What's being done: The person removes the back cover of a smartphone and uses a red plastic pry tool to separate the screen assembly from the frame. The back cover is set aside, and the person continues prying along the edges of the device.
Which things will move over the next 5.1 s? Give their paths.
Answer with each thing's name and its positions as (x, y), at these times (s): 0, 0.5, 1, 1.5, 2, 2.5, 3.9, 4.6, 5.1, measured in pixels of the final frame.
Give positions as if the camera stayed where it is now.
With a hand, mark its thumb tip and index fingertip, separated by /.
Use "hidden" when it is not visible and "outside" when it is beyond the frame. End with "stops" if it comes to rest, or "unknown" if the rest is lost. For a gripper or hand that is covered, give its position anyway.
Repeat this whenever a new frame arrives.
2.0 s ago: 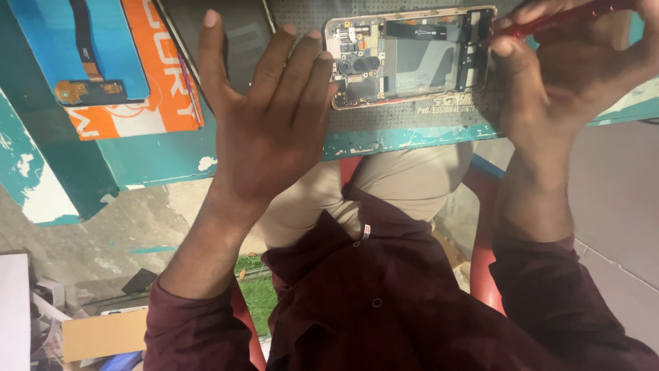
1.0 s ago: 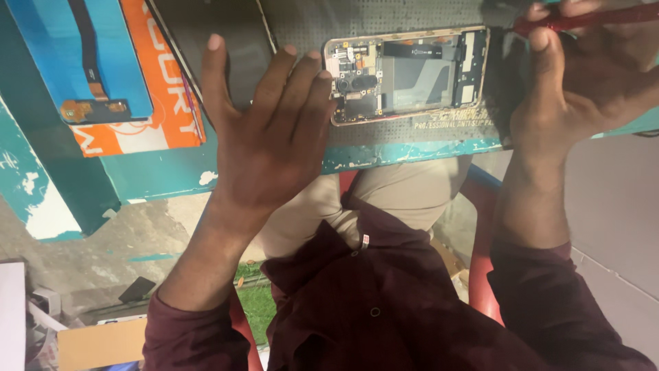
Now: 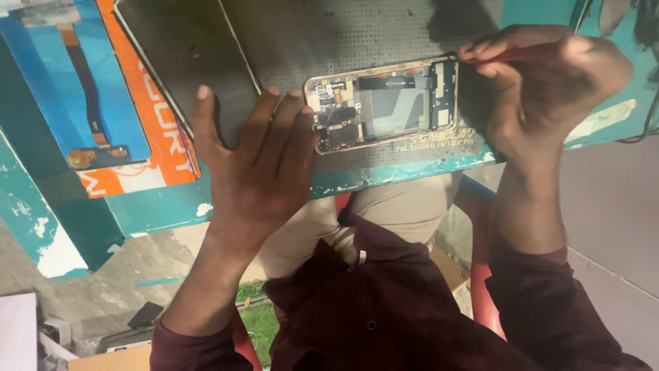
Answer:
red precision screwdriver: (523, 54) (512, 63) (516, 55) (524, 43) (503, 54) (520, 52) (513, 41) (526, 43) (523, 46)
right hand: (498, 47)/(571, 41) (475, 65)/(556, 50) (495, 50)/(568, 30) (484, 53)/(572, 33) (470, 56)/(560, 36) (486, 46)/(569, 36) (478, 50)/(566, 33) (473, 54)/(570, 30) (478, 49)/(570, 27)

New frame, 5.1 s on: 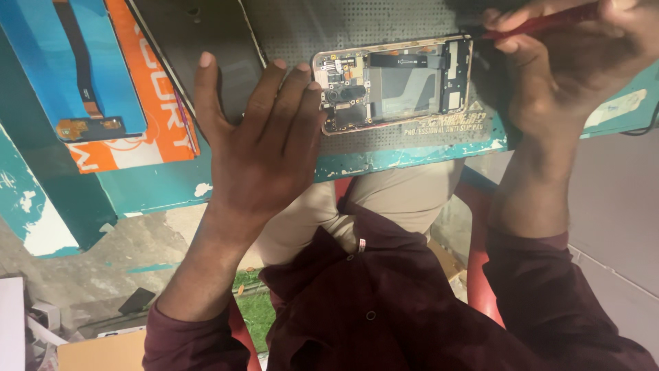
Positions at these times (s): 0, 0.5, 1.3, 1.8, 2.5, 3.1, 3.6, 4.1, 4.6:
red precision screwdriver: (551, 21) (555, 19) (551, 10) (550, 15) (564, 1) outside outside outside (551, 15)
right hand: (500, 26)/outside (492, 33)/(603, 3) (487, 43)/outside (491, 34)/outside (484, 29)/outside (486, 23)/outside (486, 30)/outside (494, 31)/outside (493, 35)/outside

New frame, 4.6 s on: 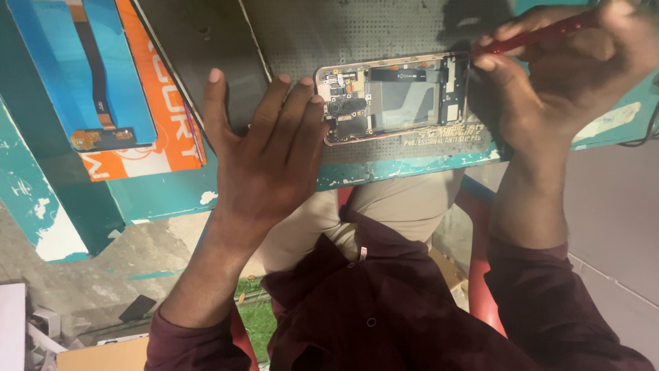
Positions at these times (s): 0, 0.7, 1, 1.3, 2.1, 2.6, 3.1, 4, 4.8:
red precision screwdriver: (541, 34) (528, 47) (524, 52) (519, 53) (519, 61) (526, 43) (529, 45) (548, 56) (560, 101)
left hand: (315, 121)/(310, 105) (316, 121)/(311, 107) (316, 120)/(310, 105) (313, 118)/(310, 105) (312, 117)/(309, 103) (315, 119)/(310, 102) (315, 118)/(310, 104) (333, 136)/(324, 115) (330, 161)/(320, 144)
right hand: (487, 52)/(605, 14) (471, 61)/(587, 30) (471, 61)/(574, 39) (468, 60)/(569, 38) (499, 53)/(583, 42) (487, 49)/(582, 32) (480, 54)/(584, 28) (499, 60)/(636, 19) (497, 84)/(643, 89)

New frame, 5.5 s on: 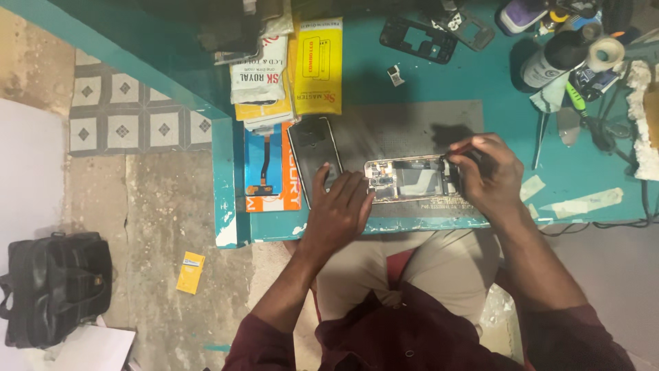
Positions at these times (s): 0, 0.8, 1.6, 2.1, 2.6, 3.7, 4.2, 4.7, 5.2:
red precision screwdriver: (461, 149) (456, 137) (439, 124) (441, 127) (438, 132) (428, 135) (444, 135) (457, 140) hidden
right hand: (454, 153)/(475, 133) (451, 149)/(481, 121) (450, 149)/(481, 120) (452, 155)/(490, 128) (451, 153)/(486, 132) (447, 153)/(479, 133) (460, 148)/(476, 134) (490, 163)/(480, 144) (455, 186)/(454, 137)

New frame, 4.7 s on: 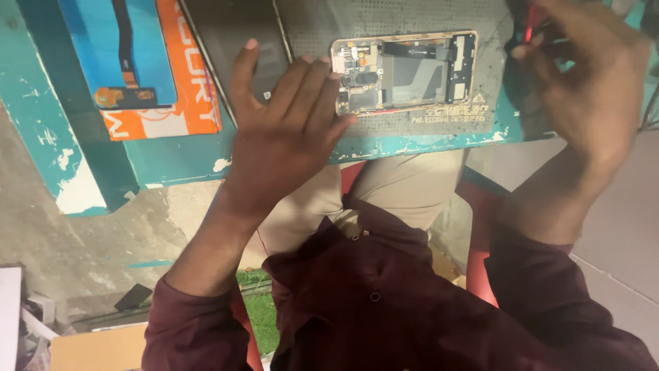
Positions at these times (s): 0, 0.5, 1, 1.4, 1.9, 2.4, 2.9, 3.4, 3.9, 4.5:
red precision screwdriver: (531, 21) hidden hidden hidden outside stops
opened gold-framed smartphone: (405, 73) (404, 72) (406, 74) (437, 16) (429, 11) (424, 36) (418, 41) (418, 43) (416, 42) (414, 38)
left hand: (345, 117)/(324, 84) (348, 123)/(323, 84) (343, 122)/(331, 84) (363, 95)/(339, 15) (343, 50)/outside (341, 47)/(339, 11) (343, 47)/(343, 17) (349, 55)/(354, 28) (349, 58)/(359, 27) (348, 56)/(353, 22)
right hand: (531, 57)/(537, 20) (471, 98)/(509, 6) (454, 115)/outside (479, 52)/outside (505, 33)/outside (507, 33)/(514, 19) (511, 34)/(503, 27) (500, 37)/(493, 34) (508, 32)/(496, 31) (503, 40)/(497, 27)

